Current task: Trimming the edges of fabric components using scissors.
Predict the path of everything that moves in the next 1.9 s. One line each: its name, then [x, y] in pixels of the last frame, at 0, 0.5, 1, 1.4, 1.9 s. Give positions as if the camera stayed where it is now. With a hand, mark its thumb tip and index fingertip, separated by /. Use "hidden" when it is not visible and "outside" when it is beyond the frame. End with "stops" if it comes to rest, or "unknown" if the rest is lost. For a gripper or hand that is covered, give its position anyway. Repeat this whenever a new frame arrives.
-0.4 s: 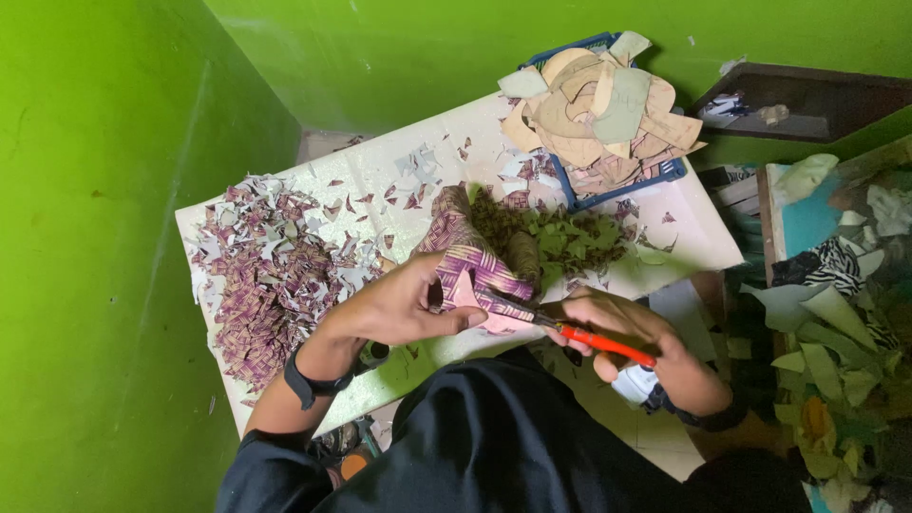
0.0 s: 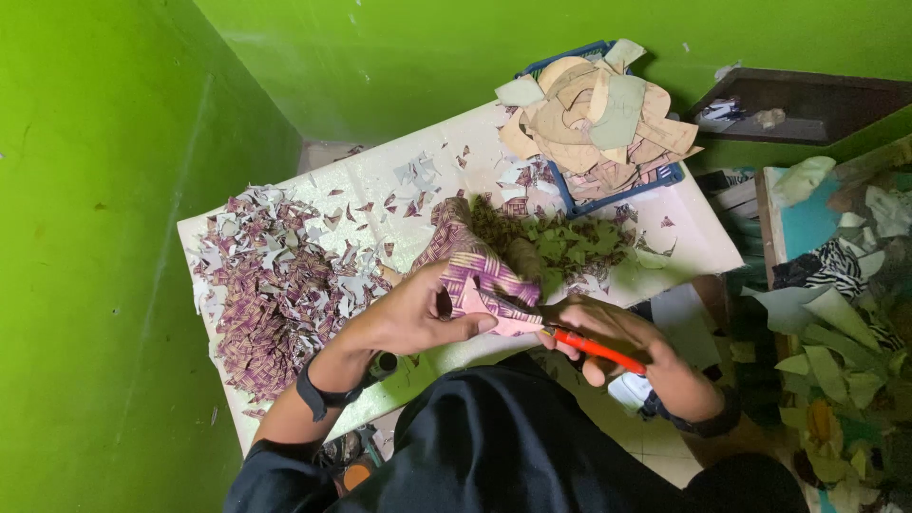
scissors with orange and yellow handles: [553, 331] [552, 327] [538, 324] [539, 322] [537, 302]
left hand: [488, 330]/[504, 297] [497, 324]/[507, 292] [506, 323]/[507, 277] [506, 334]/[506, 289] [471, 324]/[493, 302]
right hand: [584, 309]/[549, 320] [575, 316]/[537, 331] [565, 368]/[528, 347] [547, 363]/[543, 355] [582, 322]/[554, 329]

